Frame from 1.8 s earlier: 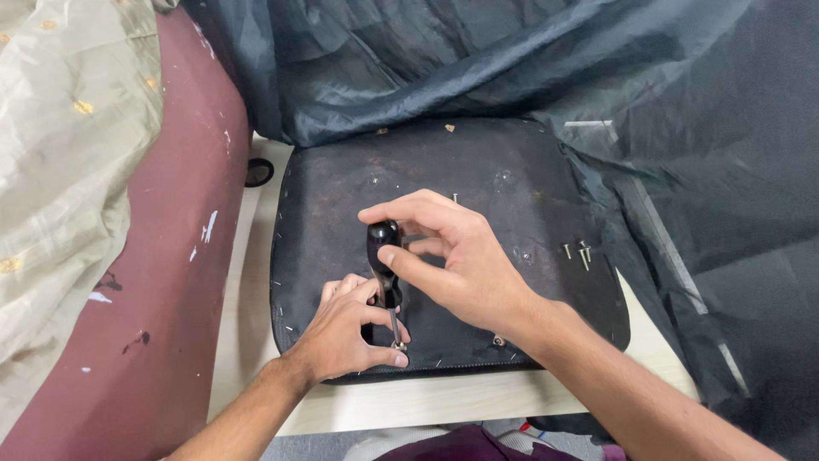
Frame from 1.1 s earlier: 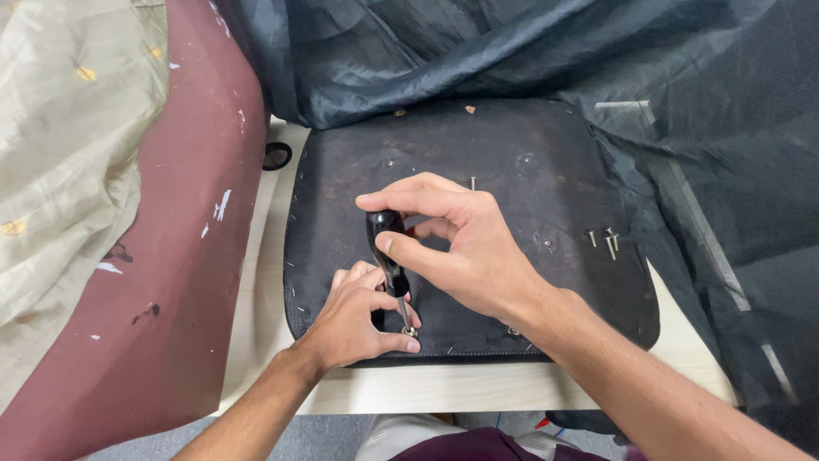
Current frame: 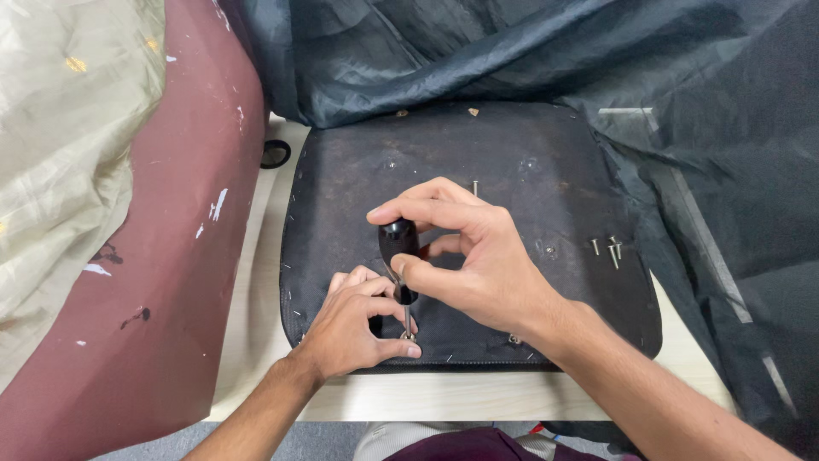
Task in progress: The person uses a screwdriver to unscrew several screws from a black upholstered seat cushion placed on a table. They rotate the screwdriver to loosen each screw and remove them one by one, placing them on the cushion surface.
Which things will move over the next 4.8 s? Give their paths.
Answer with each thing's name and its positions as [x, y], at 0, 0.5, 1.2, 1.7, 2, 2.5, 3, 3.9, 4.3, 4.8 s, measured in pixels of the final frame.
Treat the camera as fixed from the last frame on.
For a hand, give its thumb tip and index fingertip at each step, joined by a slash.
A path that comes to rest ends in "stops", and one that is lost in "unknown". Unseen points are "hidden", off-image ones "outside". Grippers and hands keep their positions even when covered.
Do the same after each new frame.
right hand: [400, 266]/[373, 222] [394, 257]/[381, 210] [399, 254]/[370, 209] [391, 257]/[371, 218] [387, 270]/[368, 224] [388, 275]/[366, 228] [404, 254]/[374, 202] [384, 260]/[371, 211] [395, 254]/[360, 208] [382, 257]/[358, 208]

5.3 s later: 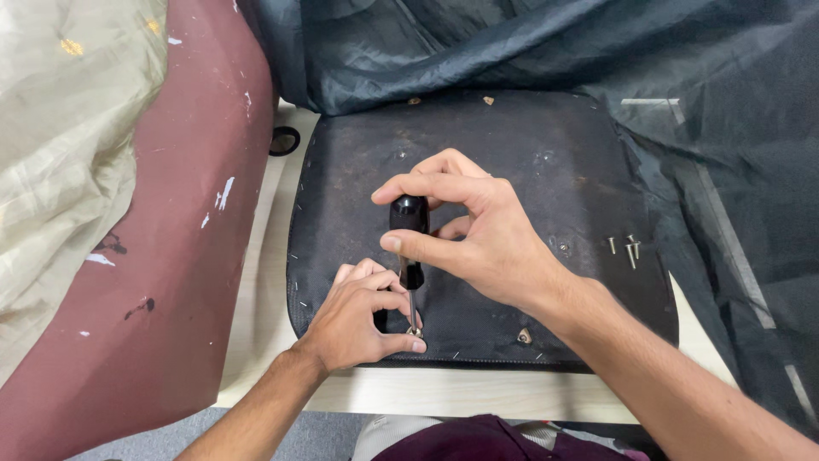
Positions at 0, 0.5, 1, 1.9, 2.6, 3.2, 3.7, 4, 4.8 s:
black-handled screwdriver: [411, 257] [411, 262] [400, 271] [390, 244] [401, 242] [403, 249] [397, 262] [388, 270] [404, 270]
right hand: [390, 244]/[378, 201] [403, 258]/[374, 212] [381, 273]/[347, 229] [387, 246]/[346, 191] [396, 240]/[374, 187] [403, 243]/[387, 195] [380, 255]/[380, 218] [383, 270]/[365, 232] [410, 252]/[388, 220]

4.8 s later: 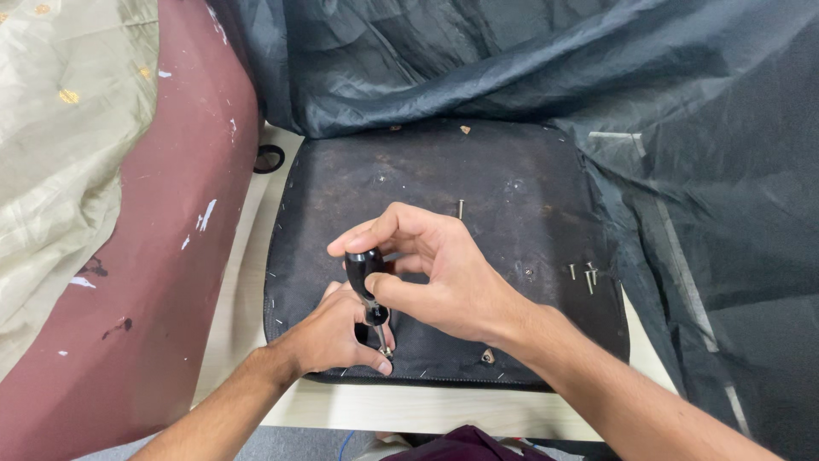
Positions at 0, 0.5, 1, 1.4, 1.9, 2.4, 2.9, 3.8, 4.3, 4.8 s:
right hand: [376, 284]/[357, 254] [370, 279]/[355, 251] [359, 281]/[344, 249] [354, 298]/[334, 256] [368, 281]/[337, 248] [368, 293]/[335, 257] [363, 298]/[338, 262] [375, 284]/[350, 227] [372, 287]/[354, 258] [370, 284]/[353, 247]

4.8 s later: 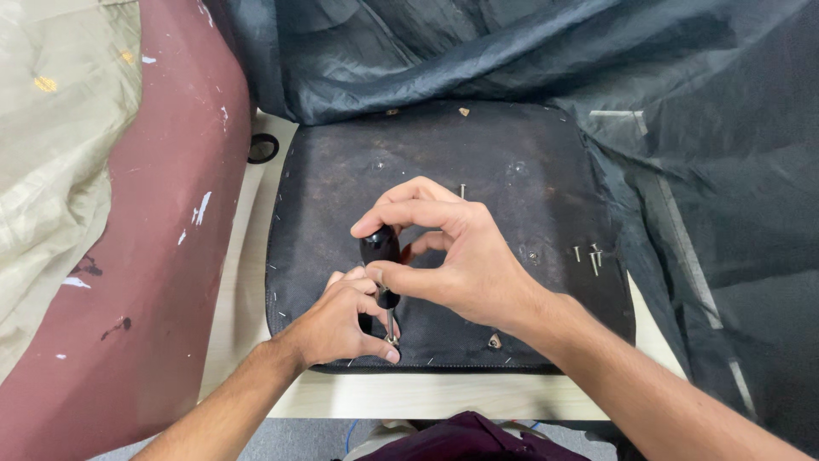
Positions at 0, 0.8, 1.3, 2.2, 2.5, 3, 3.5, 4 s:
black-handled screwdriver: [385, 277] [493, 221] [524, 286] stops
short metal screw: [390, 339] [385, 339] hidden hidden [395, 341] [397, 340] [396, 324] [393, 268]
left hand: [395, 366]/[389, 345] [383, 356]/[392, 346] [412, 345]/[375, 337] [392, 340]/[373, 340] [399, 320]/[371, 332] [395, 369]/[374, 345] [392, 338]/[368, 332] [391, 274]/[389, 285]
right hand: [375, 274]/[357, 236] [535, 177]/[535, 158] [499, 228]/[482, 216] [498, 231]/[479, 220] [498, 231]/[481, 221] [499, 232]/[480, 221] [498, 231]/[480, 220] [489, 233]/[483, 220]

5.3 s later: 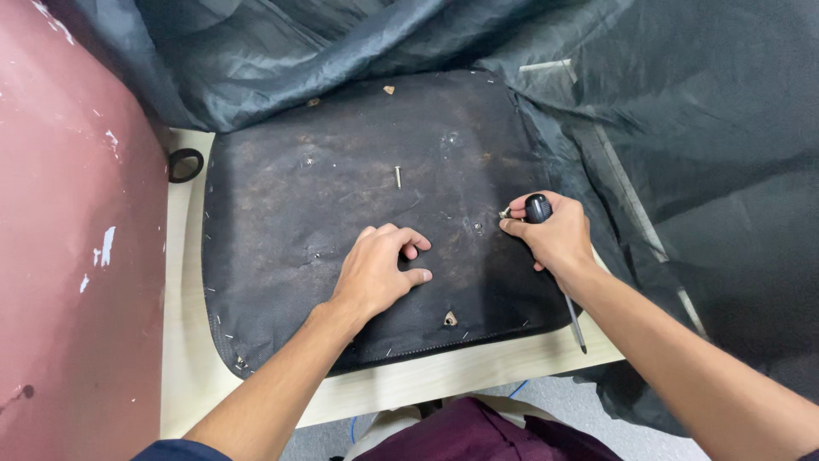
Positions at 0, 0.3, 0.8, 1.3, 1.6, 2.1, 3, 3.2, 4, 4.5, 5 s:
black-handled screwdriver: [555, 268] [553, 249] [620, 268] [589, 268] [555, 268] [484, 264] [484, 252] [480, 252] [477, 251] stops
black seat cushion: [381, 220] [381, 220] [381, 220] [381, 220] [381, 220] [381, 220] [393, 232] [389, 235] [383, 234] [377, 237] [387, 238]
left hand: [426, 280]/[425, 250] [456, 311]/[454, 269] [517, 335]/[538, 296] [528, 342]/[555, 300] [433, 350]/[449, 297] [299, 314]/[270, 266] [306, 213]/[274, 178] [345, 176]/[312, 135] [237, 135]/[223, 93] [231, 108]/[241, 109] [296, 178]/[271, 148]
right hand: [506, 224]/[514, 212] [507, 190]/[515, 191] [541, 229]/[553, 225] [537, 255]/[542, 253] [497, 264]/[507, 261] [445, 281]/[452, 272] [457, 279]/[462, 216] [453, 279]/[458, 216] [450, 273]/[453, 210] [443, 273]/[449, 210] [442, 270]/[452, 209]

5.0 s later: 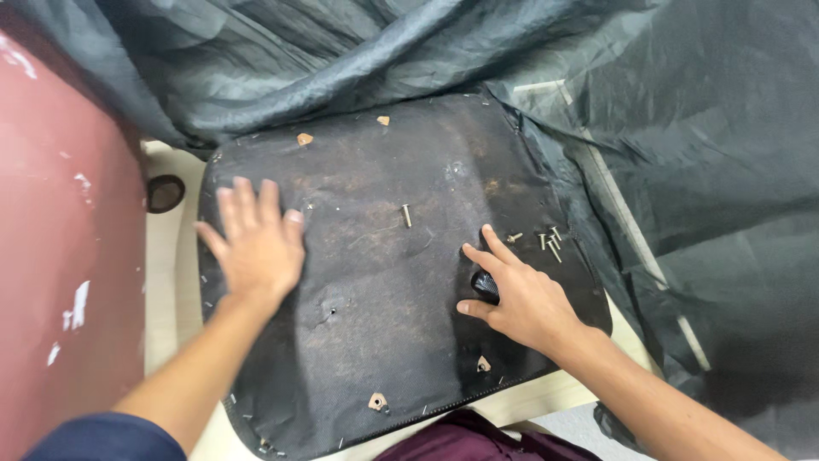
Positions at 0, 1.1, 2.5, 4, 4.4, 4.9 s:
black-handled screwdriver: [491, 291] [504, 313] [517, 307] [616, 288] [649, 295] [651, 301]
black seat cushion: [388, 264] [388, 264] [388, 264] [388, 264] [386, 269] [407, 290]
long silver screw: [407, 215] [390, 201] [395, 238] [538, 252] [577, 263] [595, 291]
left hand: [294, 215]/[264, 182] [435, 256]/[418, 218] [394, 244]/[395, 232] [424, 225]/[384, 183] [296, 242]/[211, 216] [280, 230]/[235, 234]
right hand: [462, 313]/[467, 245] [479, 332]/[479, 263] [487, 317]/[486, 266] [560, 248]/[550, 230] [583, 248]/[596, 256] [593, 270]/[614, 285]

